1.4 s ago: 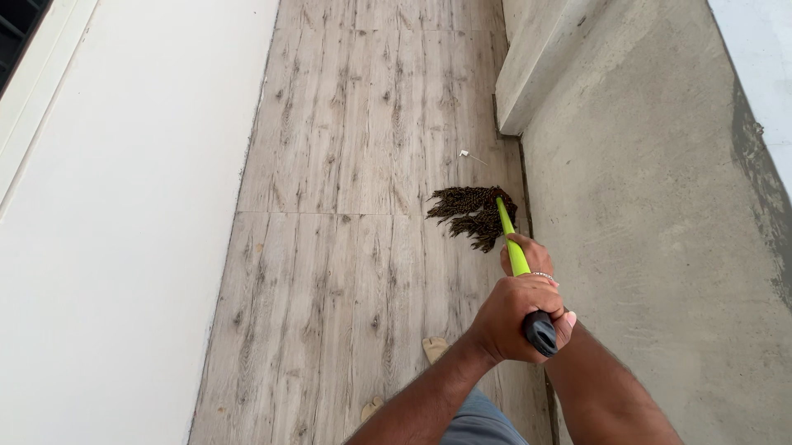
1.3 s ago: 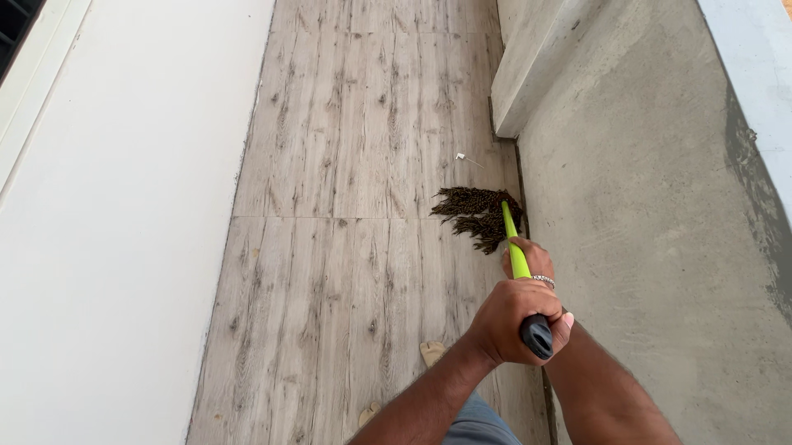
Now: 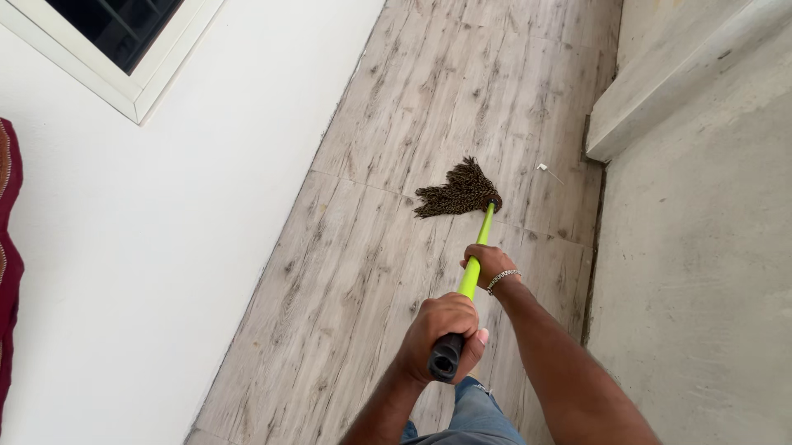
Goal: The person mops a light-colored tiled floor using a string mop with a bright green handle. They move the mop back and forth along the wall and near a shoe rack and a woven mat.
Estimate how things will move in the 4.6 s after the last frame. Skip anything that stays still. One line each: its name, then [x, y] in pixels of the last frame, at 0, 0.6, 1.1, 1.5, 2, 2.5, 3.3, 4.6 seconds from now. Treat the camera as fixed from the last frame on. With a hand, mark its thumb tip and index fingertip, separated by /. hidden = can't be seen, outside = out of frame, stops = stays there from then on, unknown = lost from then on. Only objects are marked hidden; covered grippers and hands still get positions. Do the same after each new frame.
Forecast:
string mop with bright green handle: [481, 241] [529, 263] [390, 241] [429, 216] [539, 226] [525, 219] [418, 233] [283, 291]
left hand: [481, 335]/[461, 340] [488, 323]/[473, 331] [353, 359]/[342, 382] [441, 310]/[422, 326] [478, 271]/[464, 289] [464, 248]/[454, 267] [357, 321]/[344, 349] outside
right hand: [462, 264]/[470, 263] [499, 281]/[503, 268] [383, 280]/[378, 267] [423, 249]/[420, 241] [495, 256]/[499, 248] [489, 245]/[486, 239] [394, 269]/[395, 261] [286, 331]/[290, 319]

